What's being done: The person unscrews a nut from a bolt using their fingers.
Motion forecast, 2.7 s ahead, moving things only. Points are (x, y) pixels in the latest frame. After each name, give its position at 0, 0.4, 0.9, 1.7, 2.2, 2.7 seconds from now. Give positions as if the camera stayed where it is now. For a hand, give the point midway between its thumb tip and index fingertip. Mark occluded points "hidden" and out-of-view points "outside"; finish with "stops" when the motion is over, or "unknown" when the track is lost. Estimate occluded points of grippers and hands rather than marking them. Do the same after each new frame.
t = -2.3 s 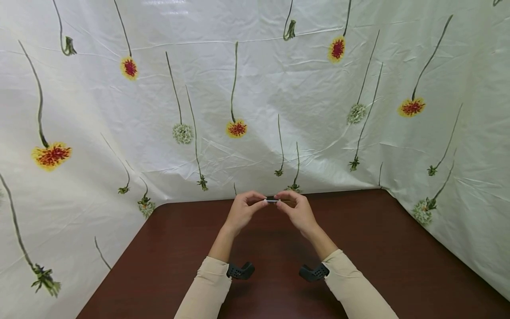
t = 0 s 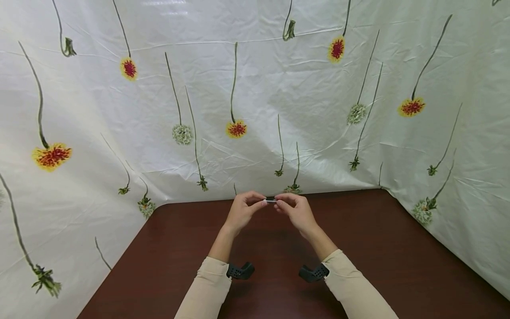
silver metal bolt: (270, 201) (270, 201) (270, 200) (263, 210) (257, 224) (256, 234)
small metal nut: (277, 202) (278, 201) (278, 201) (294, 208) (304, 217) (309, 227)
left hand: (256, 201) (256, 200) (256, 200) (250, 212) (244, 225) (243, 233)
right hand: (266, 200) (266, 198) (266, 200) (283, 208) (292, 215) (297, 221)

